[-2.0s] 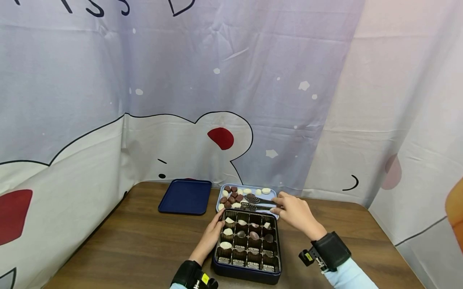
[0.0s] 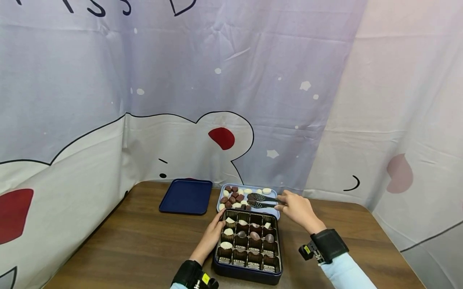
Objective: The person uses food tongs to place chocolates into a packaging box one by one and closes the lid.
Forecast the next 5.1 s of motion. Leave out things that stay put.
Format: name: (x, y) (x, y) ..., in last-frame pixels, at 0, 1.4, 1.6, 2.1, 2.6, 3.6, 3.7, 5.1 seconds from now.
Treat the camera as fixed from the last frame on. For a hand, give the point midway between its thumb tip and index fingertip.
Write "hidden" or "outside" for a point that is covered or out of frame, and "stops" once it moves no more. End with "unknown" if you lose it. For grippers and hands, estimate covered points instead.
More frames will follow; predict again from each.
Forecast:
metal food tongs: (267, 201) (259, 231) (259, 218) (262, 200) (257, 204) (257, 204) (257, 204) (275, 235)
dark oval chocolate: (252, 202) (240, 246) stops
dark round chocolate: (243, 207) (243, 207) (243, 207) (243, 207) (243, 207) (243, 206) (243, 206) (256, 239)
right hand: (277, 204) (272, 231) (273, 219) (272, 204) (267, 209) (266, 209) (266, 208) (286, 234)

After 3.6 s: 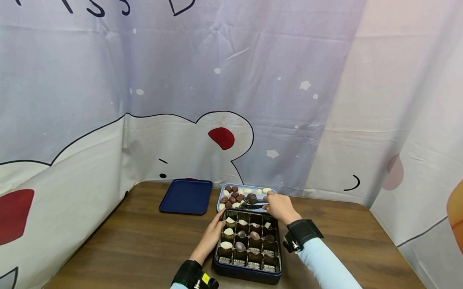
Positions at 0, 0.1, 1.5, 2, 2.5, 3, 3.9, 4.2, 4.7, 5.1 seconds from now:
metal food tongs: (257, 204) (257, 204) (274, 235) (273, 215) (273, 200) (266, 203) (274, 200) (278, 200) (286, 216) (290, 236)
dark round chocolate: (243, 206) (243, 206) (256, 240) (255, 250) stops
brown oval chocolate: (252, 200) (252, 200) (252, 200) (252, 200) (252, 200) (252, 200) (262, 197) (265, 196) (269, 213) (270, 236)
right hand: (266, 209) (266, 208) (286, 234) (284, 218) (281, 205) (276, 211) (283, 205) (290, 204) (299, 219) (303, 237)

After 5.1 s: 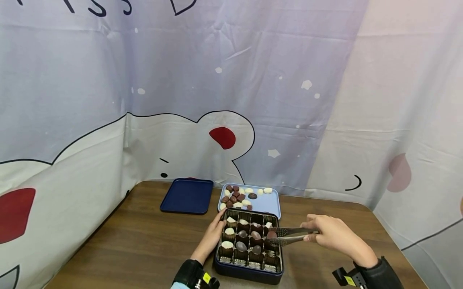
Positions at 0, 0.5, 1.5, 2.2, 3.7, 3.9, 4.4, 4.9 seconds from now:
metal food tongs: (291, 235) (291, 236) (265, 203) (266, 202) (249, 215) (248, 226) (243, 246) (246, 232)
brown oval chocolate: (271, 235) (270, 252) stops
brown square chocolate: (249, 208) (249, 208) (249, 208) (255, 206) (233, 213) (232, 229) (226, 253) (225, 258)
right hand: (304, 237) (305, 238) (275, 211) (276, 207) (268, 220) (263, 230) (260, 247) (258, 231)

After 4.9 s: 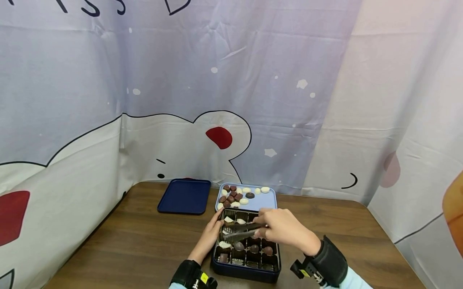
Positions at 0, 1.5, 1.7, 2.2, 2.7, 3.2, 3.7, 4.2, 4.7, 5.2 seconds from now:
metal food tongs: (244, 231) (256, 202) (256, 202) (262, 196) (263, 204) (257, 233) (257, 242) (259, 204) (264, 192) (263, 197)
white oval chocolate: (244, 201) (244, 201) (244, 201) (250, 195) (249, 203) (240, 238) (237, 261) stops
right hand: (256, 230) (265, 208) (266, 208) (272, 199) (275, 203) (271, 231) (268, 242) (270, 208) (275, 196) (272, 203)

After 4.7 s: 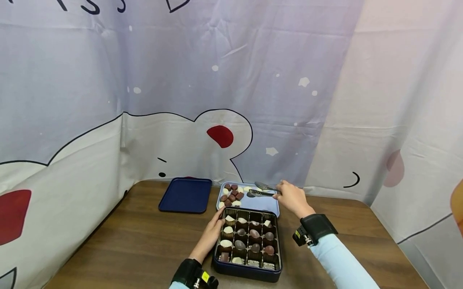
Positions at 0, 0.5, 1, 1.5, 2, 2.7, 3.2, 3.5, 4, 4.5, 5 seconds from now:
metal food tongs: (265, 191) (265, 197) (261, 197) (266, 195) (275, 193) (276, 238) (274, 233) (269, 209) (259, 193) (254, 195) (252, 197)
dark oval chocolate: (251, 194) (251, 194) (249, 195) (252, 194) (256, 194) (256, 246) (254, 263) stops
right hand: (276, 195) (273, 203) (270, 203) (278, 199) (289, 195) (289, 238) (287, 233) (281, 211) (269, 196) (263, 201) (262, 204)

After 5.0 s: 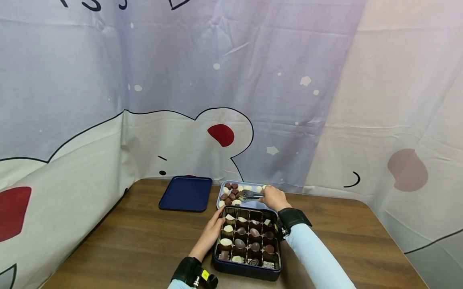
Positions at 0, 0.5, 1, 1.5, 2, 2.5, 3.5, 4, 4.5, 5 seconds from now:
metal food tongs: (252, 196) (257, 192) (271, 194) (285, 218) (291, 242) (291, 238) (306, 201) (307, 210) stops
brown square chocolate: (241, 194) (244, 192) (254, 194) (265, 219) (271, 253) (266, 262) stops
right hand: (262, 203) (267, 195) (283, 195) (299, 216) (305, 243) (305, 239) (317, 209) (319, 219) stops

